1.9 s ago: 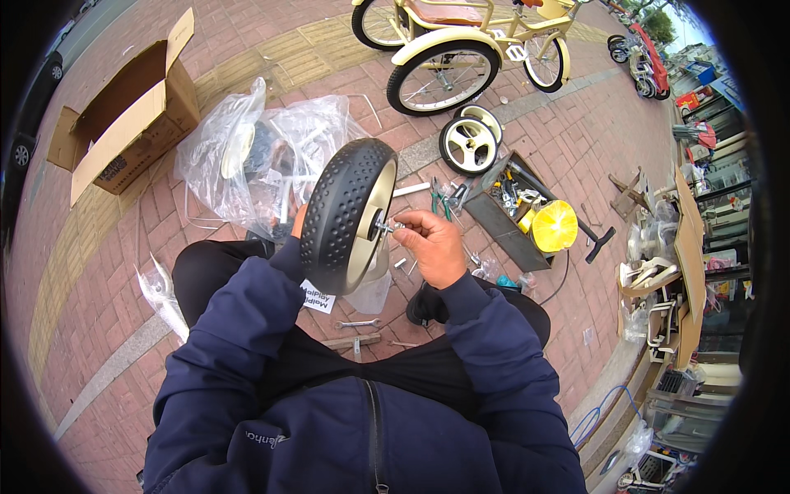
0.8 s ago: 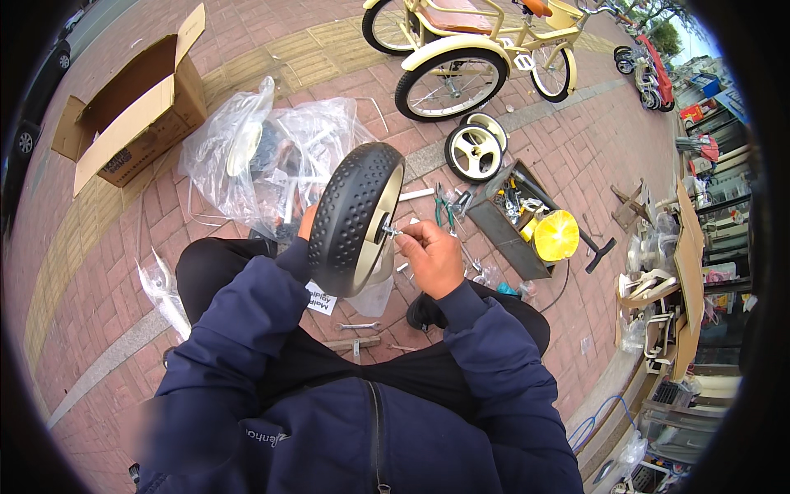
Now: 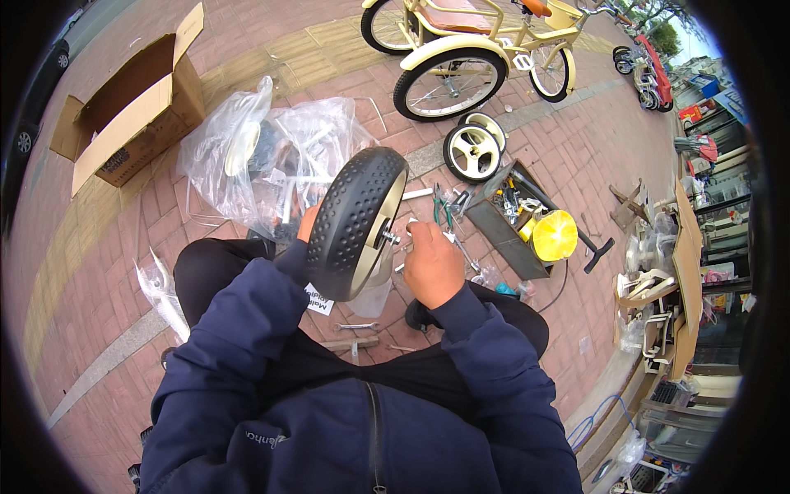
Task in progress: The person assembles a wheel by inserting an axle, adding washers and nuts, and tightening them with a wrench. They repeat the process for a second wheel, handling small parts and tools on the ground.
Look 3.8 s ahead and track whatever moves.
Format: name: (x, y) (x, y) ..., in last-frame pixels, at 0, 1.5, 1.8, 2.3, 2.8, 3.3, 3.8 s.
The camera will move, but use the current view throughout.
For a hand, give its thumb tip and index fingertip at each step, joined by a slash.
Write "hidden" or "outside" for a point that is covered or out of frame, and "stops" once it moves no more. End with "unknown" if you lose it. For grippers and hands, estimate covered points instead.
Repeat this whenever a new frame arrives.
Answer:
black-tyred cream wheel with fork and axle: (357, 224) (423, 222) stops
left hand: (334, 203)/(354, 197) (372, 221)/(372, 222) (373, 230)/(372, 228) (373, 237)/(373, 221) (373, 226)/(372, 223) (371, 223)/(371, 226) (366, 217)/(365, 221)
right hand: (415, 253)/(408, 240) (434, 241)/(429, 220) stops

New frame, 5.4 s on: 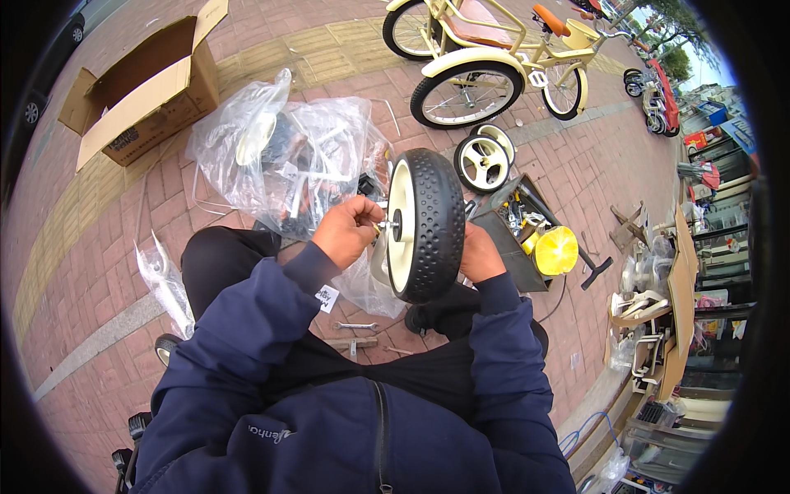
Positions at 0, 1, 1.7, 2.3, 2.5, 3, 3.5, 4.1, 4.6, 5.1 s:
black-tyred cream wheel with fork and axle: (425, 226) (417, 223) (295, 108) (202, 123) (184, 132) (175, 131) (171, 141) (283, 136) (338, 171) (364, 166)
flat open-ended wrench: (357, 326) (357, 326) (357, 326) (357, 326) (357, 326) (357, 326) (345, 327) (400, 175) (400, 194) (406, 196)
left hand: (377, 217)/(378, 223) (375, 228)/(376, 219) (293, 154)/(294, 128) (209, 169)/(207, 153) (197, 183)/(196, 169) (189, 204)/(188, 192) (199, 223)/(200, 211) (290, 179)/(295, 168) (333, 211)/(337, 191) (340, 188)/(339, 185)
right hand: (438, 248)/(433, 227) (432, 243)/(429, 224) (438, 215)/(435, 217) (402, 277)/(411, 280) (442, 268)/(445, 274) (396, 273)/(400, 274) (355, 342)/(357, 341) (406, 208)/(407, 192) (400, 223)/(402, 204) (404, 236)/(400, 199)

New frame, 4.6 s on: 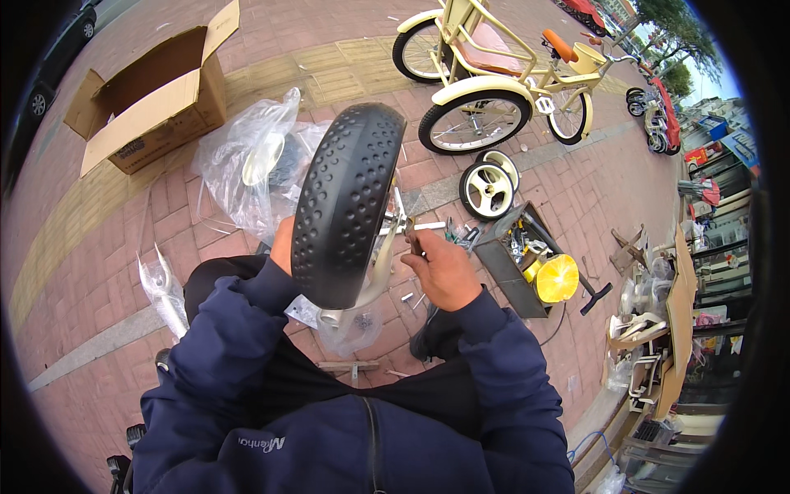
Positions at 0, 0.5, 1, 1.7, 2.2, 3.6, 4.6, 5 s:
black-tyred cream wheel with fork and axle: (348, 204) (375, 200) (391, 208) (374, 215) (376, 223) (389, 212) (388, 216) (351, 191)
flat open-ended wrench: (412, 238) (419, 240) (477, 244) (477, 244) (474, 248) (467, 258) (410, 310) (431, 257)
left hand: (343, 244)/(347, 224) (350, 222)/(349, 218) (345, 220)/(340, 216) (356, 233)/(374, 204) (359, 241)/(376, 219) (344, 218)/(341, 215) (338, 214)/(339, 206) (353, 261)/(367, 217)
right hand: (408, 258)/(411, 240) (412, 271)/(409, 234) (485, 250)/(480, 231) (525, 223)/(510, 214) (498, 243)/(505, 221) (518, 220)/(511, 198) (433, 250)/(413, 291) (434, 254)/(464, 251)

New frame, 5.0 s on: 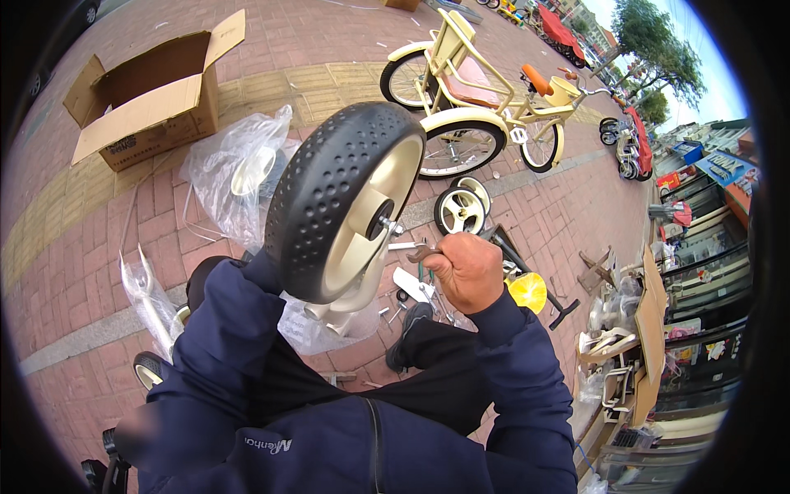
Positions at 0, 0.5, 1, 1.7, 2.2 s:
black-tyred cream wheel with fork and axle: (347, 204) (357, 220) (358, 227) (363, 193) (356, 220)
flat open-ended wrench: (426, 253) (420, 251) (404, 266) (428, 298) (372, 283)
left hand: (345, 267)/(360, 227) (354, 277)/(366, 242) (346, 265)/(354, 243) (359, 240)/(354, 242) (371, 256)/(370, 268)
right hand: (419, 260)/(444, 260) (421, 258)/(454, 242) (406, 269)/(419, 278) (421, 272)/(428, 288) (362, 280)/(379, 259)

